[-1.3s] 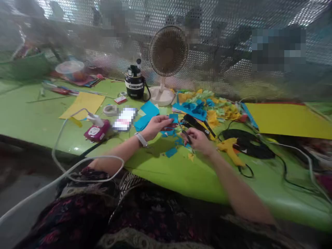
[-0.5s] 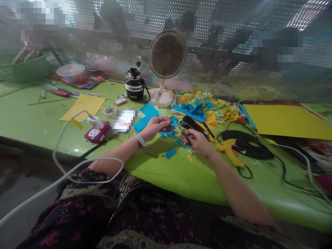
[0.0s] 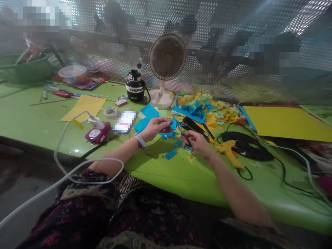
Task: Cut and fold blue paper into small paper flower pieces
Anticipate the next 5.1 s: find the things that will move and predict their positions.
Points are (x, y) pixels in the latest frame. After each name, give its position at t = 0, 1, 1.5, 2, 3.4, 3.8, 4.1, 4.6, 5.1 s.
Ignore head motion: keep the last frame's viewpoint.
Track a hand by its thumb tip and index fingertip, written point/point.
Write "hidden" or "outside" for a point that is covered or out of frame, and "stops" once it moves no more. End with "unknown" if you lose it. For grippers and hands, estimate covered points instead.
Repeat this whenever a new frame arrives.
black-handled scissors: (184, 136) (184, 135) (189, 133) (184, 134) (183, 143) (183, 143) (183, 143) (183, 143) hidden
folded blue paper piece: (173, 124) (172, 124) (169, 122) (167, 121) (177, 130) (166, 142) (167, 148) stops
folded blue paper piece: (171, 154) (171, 154) (171, 154) (171, 154) (171, 154) (171, 154) (174, 144) (177, 133) (179, 133)
left hand: (173, 122)/(170, 123) (172, 121)/(169, 122) (170, 118)/(168, 120) (169, 120)/(168, 119) (174, 131)/(174, 127) (162, 140)/(161, 136) (164, 135)/(157, 136) (178, 134)/(176, 136) (177, 131)/(172, 132)
right hand: (178, 138)/(185, 141) (178, 137)/(185, 142) (182, 133)/(189, 137) (184, 138)/(188, 139) (180, 133)/(182, 137) (171, 156)/(173, 150) (176, 147)/(179, 147) (179, 135)/(182, 136) (178, 136)/(181, 139)

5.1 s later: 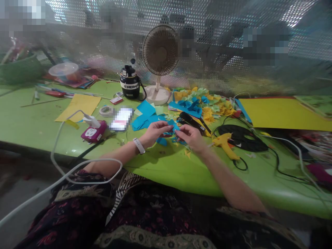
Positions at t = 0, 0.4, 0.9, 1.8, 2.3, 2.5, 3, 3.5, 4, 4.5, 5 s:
folded blue paper piece: (175, 128) (173, 131) (175, 131) (175, 133) (174, 132) (174, 132) (174, 133) (175, 135) (175, 135) (174, 130) (172, 126)
left hand: (174, 127)/(169, 128) (174, 130)/(169, 132) (177, 135)/(175, 137) (176, 137)/(176, 138) (176, 136)/(176, 138) (176, 136)/(176, 138) (176, 137)/(175, 138) (176, 137)/(173, 140) (177, 139)/(172, 142) (176, 134)/(170, 136) (174, 128)/(169, 130)
right hand: (174, 132)/(178, 134) (177, 134)/(176, 134) (176, 129)/(177, 131) (176, 131)/(176, 133) (176, 132)/(175, 133) (176, 132)/(175, 134) (175, 131)/(176, 131) (174, 132)/(179, 138) (175, 131)/(180, 139) (180, 129)/(183, 135) (182, 141)/(186, 140)

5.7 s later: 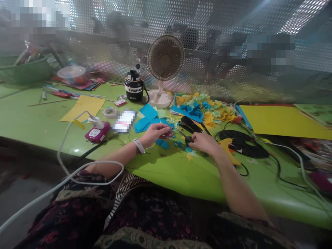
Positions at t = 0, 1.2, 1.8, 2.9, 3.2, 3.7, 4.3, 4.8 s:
right hand: (190, 145)/(193, 142) (176, 143)/(182, 141) (175, 143)/(183, 142) (175, 142)/(182, 142) (175, 142)/(182, 142) (176, 142)/(183, 142) (177, 142)/(186, 141) (178, 139)/(187, 140)

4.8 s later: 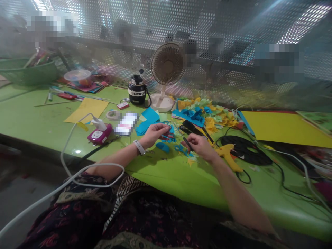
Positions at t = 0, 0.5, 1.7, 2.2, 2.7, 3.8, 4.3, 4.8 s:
folded blue paper piece: (163, 147) (163, 147) (163, 147) (165, 148) (173, 139) (176, 140) (174, 142) (176, 140)
folded blue paper piece: (171, 129) (171, 129) (176, 135) (180, 135) (176, 139) (176, 141) (174, 143) (176, 141)
left hand: (171, 127)/(169, 129) (169, 128)/(168, 128) (174, 135)/(173, 132) (162, 150)/(159, 146) (173, 144)/(173, 142) (175, 144)/(173, 145) (174, 148)/(173, 147) (173, 143)/(172, 142)
right hand: (179, 143)/(188, 145) (184, 141)/(189, 142) (176, 139)/(177, 141) (179, 136)/(181, 139) (175, 144)/(179, 146) (176, 141)/(179, 146) stops

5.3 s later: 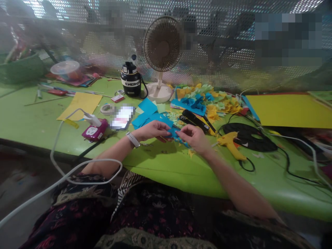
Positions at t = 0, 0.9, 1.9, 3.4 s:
folded blue paper piece: (174, 132) (175, 132) (165, 128) (163, 148)
folded blue paper piece: (175, 133) (176, 132) (165, 128) (164, 146)
black stapler: (195, 120) (195, 120) (192, 119) (179, 151)
left hand: (172, 135)/(172, 134) (173, 134)/(169, 133) (163, 129)/(159, 127) (164, 147)/(160, 144)
right hand: (175, 132)/(181, 136) (176, 132)/(179, 125) (191, 122)/(192, 115) (170, 133)/(169, 126)

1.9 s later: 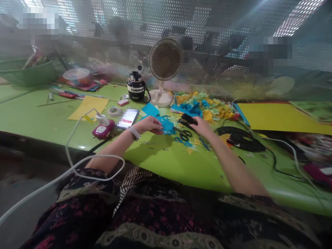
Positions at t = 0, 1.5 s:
folded blue paper piece: (167, 129) (165, 145)
folded blue paper piece: (167, 129) (165, 145)
black stapler: (190, 122) (180, 147)
left hand: (165, 129)/(161, 128) (166, 146)/(162, 144)
right hand: (189, 125)/(190, 119) (172, 132)/(171, 127)

